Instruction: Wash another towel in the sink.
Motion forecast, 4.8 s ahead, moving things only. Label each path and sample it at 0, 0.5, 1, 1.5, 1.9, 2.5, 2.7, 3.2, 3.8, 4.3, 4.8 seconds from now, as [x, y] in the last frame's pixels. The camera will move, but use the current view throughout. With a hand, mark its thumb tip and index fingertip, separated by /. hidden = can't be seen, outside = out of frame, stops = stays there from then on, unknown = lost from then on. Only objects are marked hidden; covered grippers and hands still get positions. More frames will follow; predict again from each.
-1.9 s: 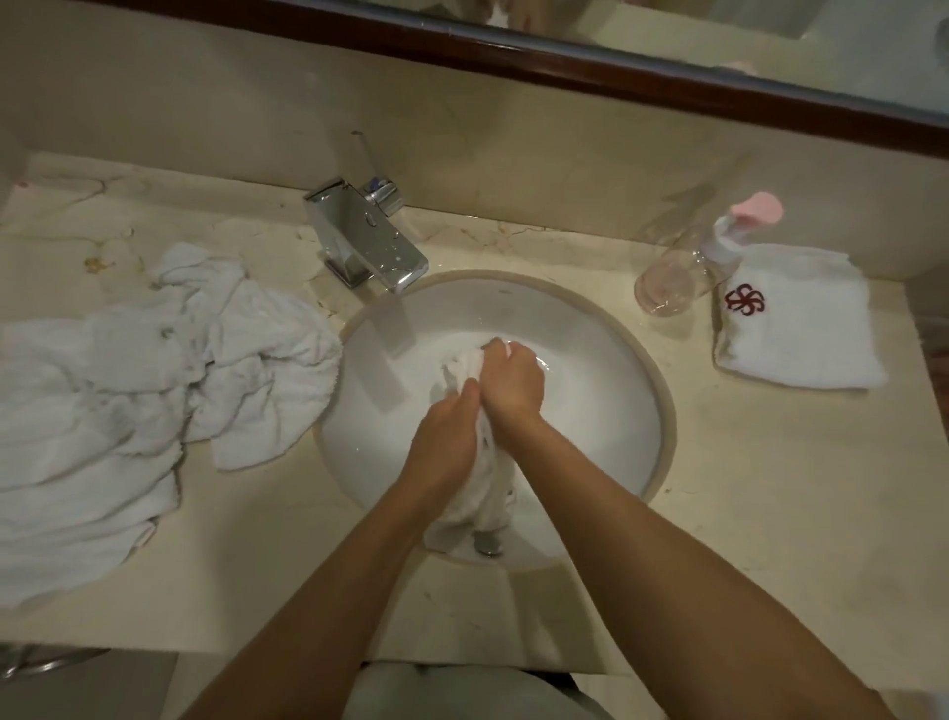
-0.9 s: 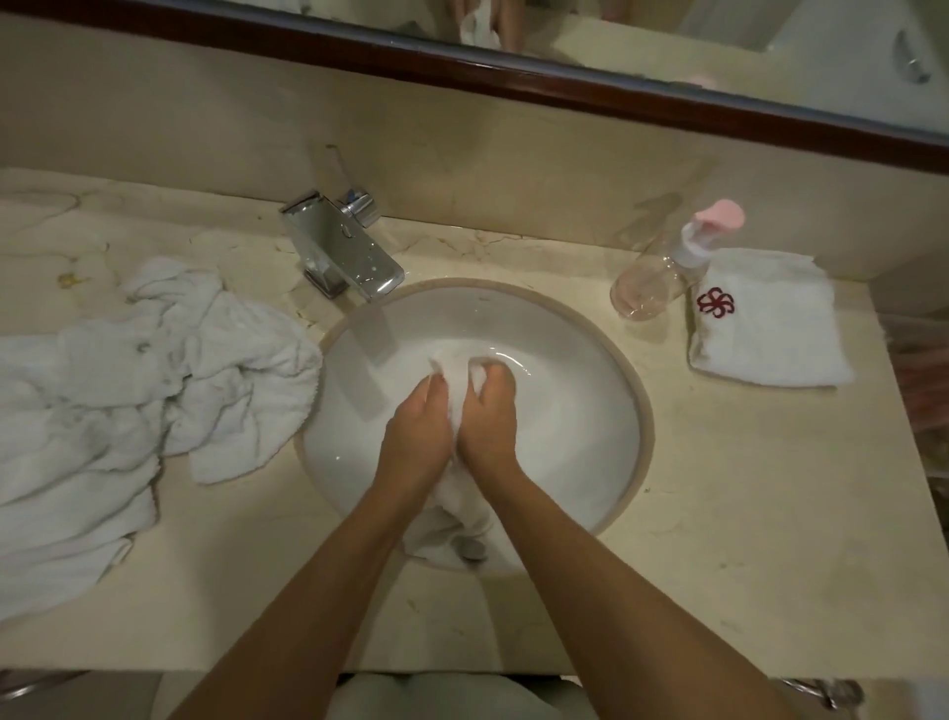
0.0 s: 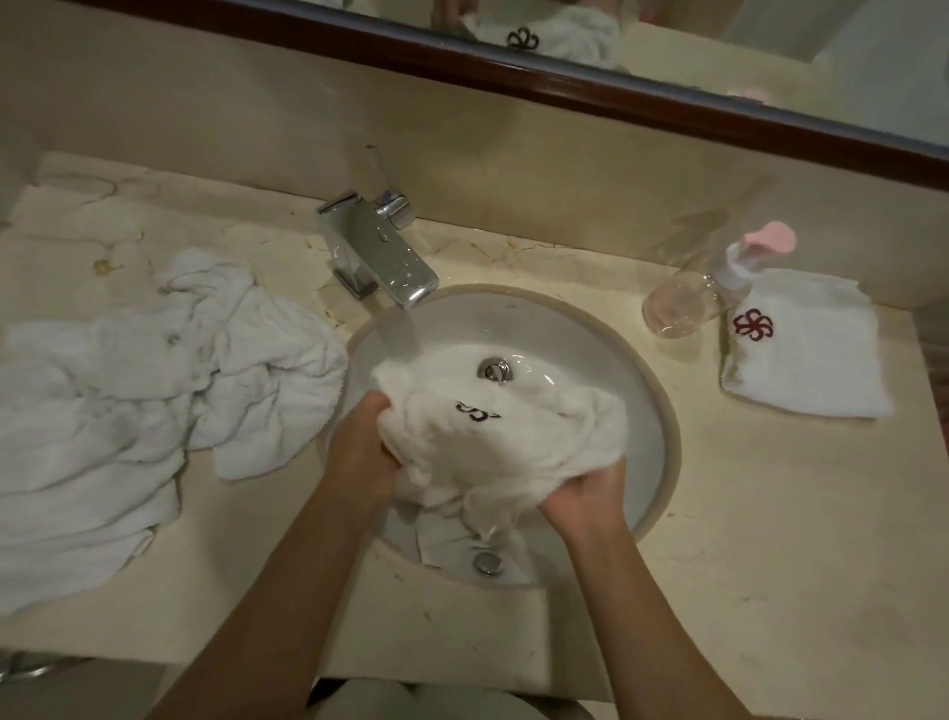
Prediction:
white towel with dark blue flower emblem: [492, 445] [491, 469] [432, 506] [468, 449] [479, 498] [459, 477] [453, 489] [502, 473] [469, 477] [494, 485] [461, 484]
left hand: [417, 393]/[419, 401] [472, 406]/[491, 438] [413, 382]/[430, 393] [450, 353]/[469, 365] [394, 452]/[398, 445] [362, 451]/[380, 394] [386, 442]/[402, 426] [430, 421]/[445, 432] [449, 364]/[455, 383] [463, 399]/[481, 418] [458, 348]/[476, 386]
right hand: [564, 403]/[540, 398] [491, 385]/[482, 403] [424, 377]/[428, 402] [508, 348]/[487, 353] [553, 490]/[517, 487] [572, 517]/[549, 520] [528, 471]/[538, 504] [615, 446]/[598, 444] [483, 384]/[469, 408] [490, 370]/[475, 391] [487, 361]/[471, 377]

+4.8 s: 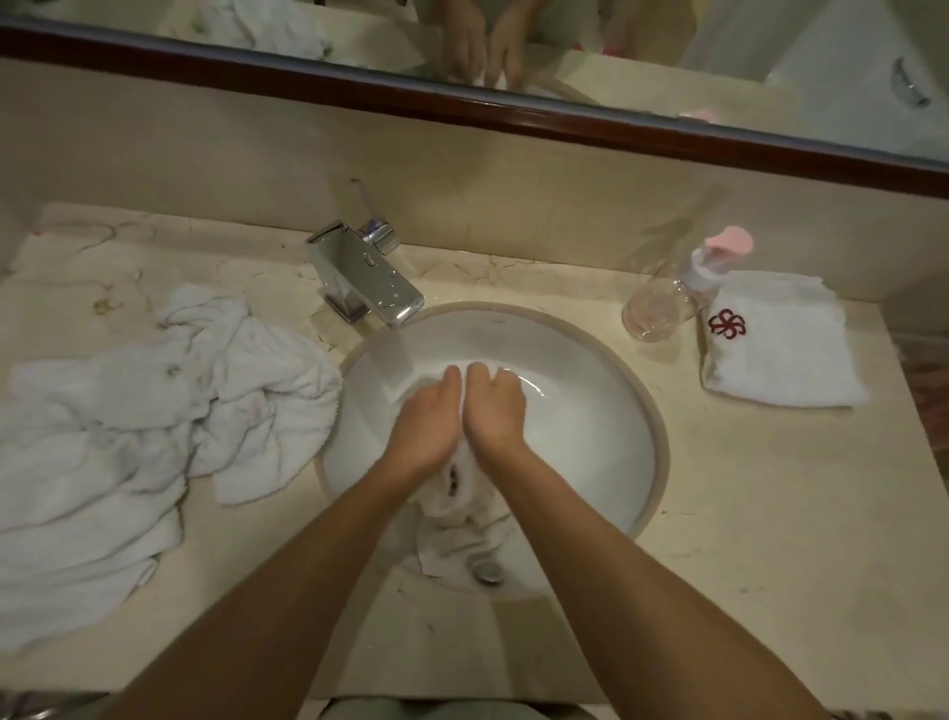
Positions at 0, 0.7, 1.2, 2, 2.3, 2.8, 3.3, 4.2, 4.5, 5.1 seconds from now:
white towel with dark blue flower emblem: [457, 493] [460, 474] [464, 508] [487, 466] [478, 459] [501, 500] [448, 497] [480, 498] [474, 505] [470, 496]
left hand: [446, 361]/[466, 397] [435, 384]/[444, 402] [455, 394]/[477, 412] [471, 418]/[477, 454] [419, 422]/[450, 417] [493, 393]/[492, 407] [424, 366]/[445, 404] [437, 463]/[469, 452] [456, 393]/[475, 421] [451, 385]/[455, 410]
right hand: [474, 372]/[460, 389] [473, 399]/[449, 421] [490, 380]/[475, 397] [511, 369]/[505, 378] [534, 411]/[498, 408] [505, 382]/[480, 398] [456, 407]/[458, 439] [517, 469]/[498, 468] [488, 394]/[482, 438] [467, 378]/[456, 409]

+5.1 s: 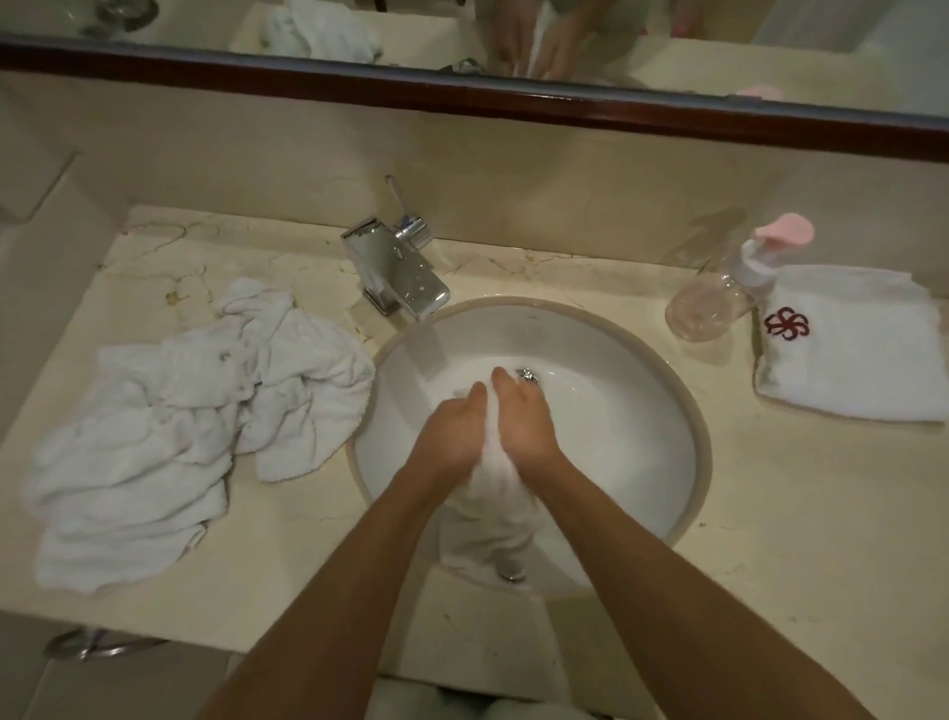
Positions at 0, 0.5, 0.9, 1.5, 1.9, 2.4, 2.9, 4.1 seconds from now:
white towel with dark blue flower emblem: [491, 490] [506, 503] [498, 490] [489, 480] [509, 376] [492, 488] [475, 468] [484, 464]
left hand: [476, 378]/[482, 404] [477, 469]/[500, 478] [478, 419]/[488, 449] [471, 394]/[487, 425] [478, 408]/[510, 366] [460, 445]/[479, 464] [432, 377]/[456, 401] [474, 401]/[500, 421]
right hand: [492, 372]/[480, 402] [549, 464]/[524, 461] [506, 397]/[494, 416] [499, 388]/[484, 415] [580, 303]/[584, 325] [531, 455]/[511, 465] [474, 417]/[471, 442] [490, 399]/[479, 434]

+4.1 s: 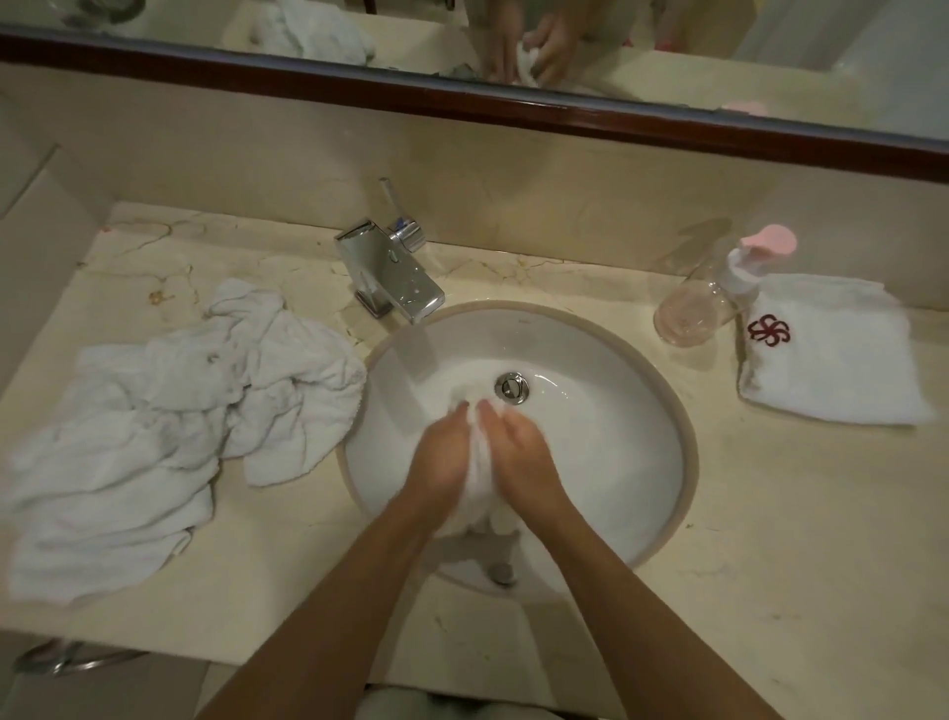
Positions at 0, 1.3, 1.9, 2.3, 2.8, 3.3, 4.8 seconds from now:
white towel with dark blue flower emblem: [477, 468] [465, 475] [464, 461] [456, 462] [465, 496] [454, 465] [484, 465]
left hand: [467, 405]/[492, 425] [441, 419]/[464, 438] [431, 404]/[451, 426] [379, 417]/[420, 409] [450, 432]/[462, 454] [458, 396]/[466, 406] [470, 409]/[493, 431]
right hand: [484, 403]/[472, 438] [467, 404]/[451, 434] [493, 388]/[470, 404] [539, 448]/[509, 448] [466, 430]/[470, 452] [467, 398]/[467, 416] [505, 417]/[494, 441]

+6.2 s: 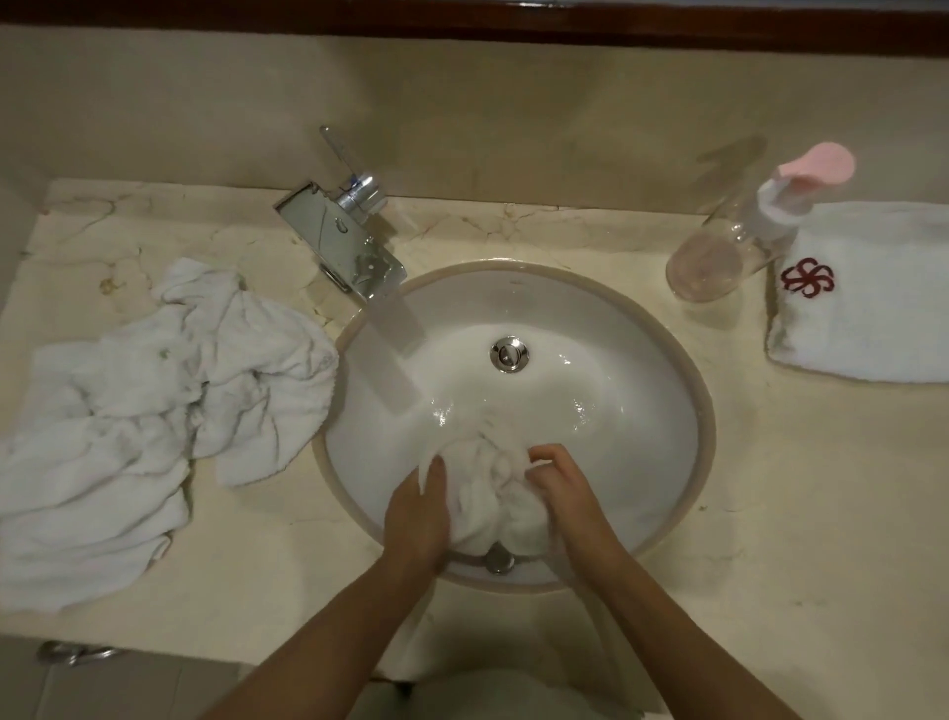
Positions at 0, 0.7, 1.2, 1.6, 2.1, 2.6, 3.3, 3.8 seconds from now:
white towel with dark blue flower emblem: [486, 493] [507, 464] [458, 394] [483, 425] [469, 402] [455, 411] [422, 350] [446, 377]
left hand: [435, 449]/[444, 456] [484, 403]/[473, 466] [418, 433]/[426, 439] [417, 495]/[429, 438] [407, 421]/[415, 419] [390, 398]/[389, 388] [384, 344]/[407, 359] [388, 357]/[395, 350]
right hand: [520, 469]/[516, 469] [517, 354]/[519, 365] [505, 318]/[495, 324] [544, 333]/[542, 337] [508, 396]/[506, 340] [496, 342]/[498, 348] [314, 123]/[371, 136] [470, 356]/[475, 364]

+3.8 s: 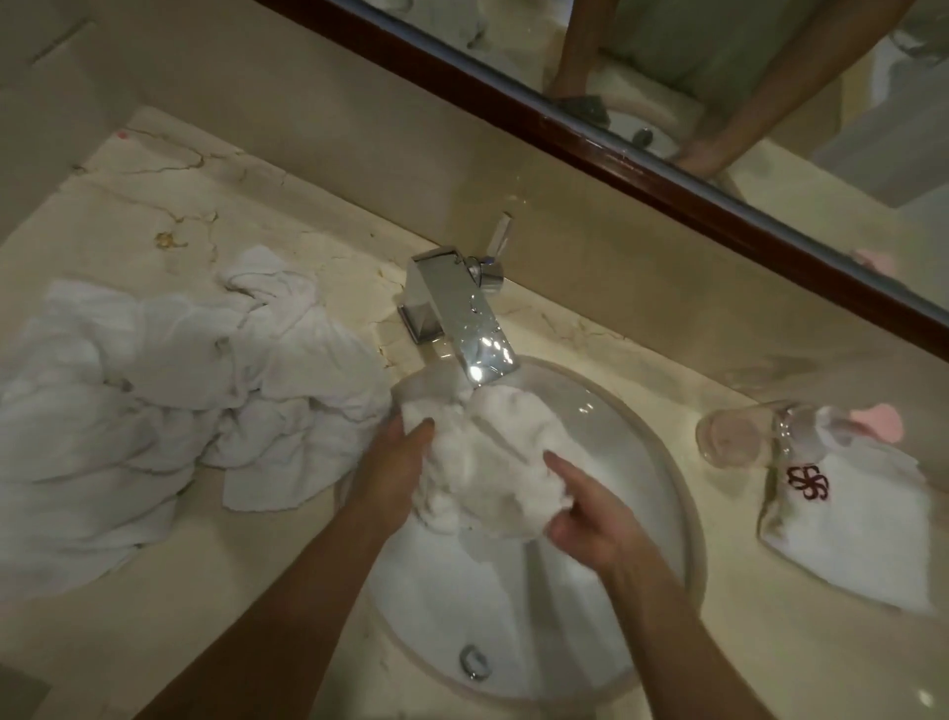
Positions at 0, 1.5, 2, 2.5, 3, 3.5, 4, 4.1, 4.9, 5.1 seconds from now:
white towel with dark blue flower emblem: [486, 460] hidden hidden [471, 499] [480, 498] [459, 457] [461, 439] [466, 442] [463, 444] [476, 464]

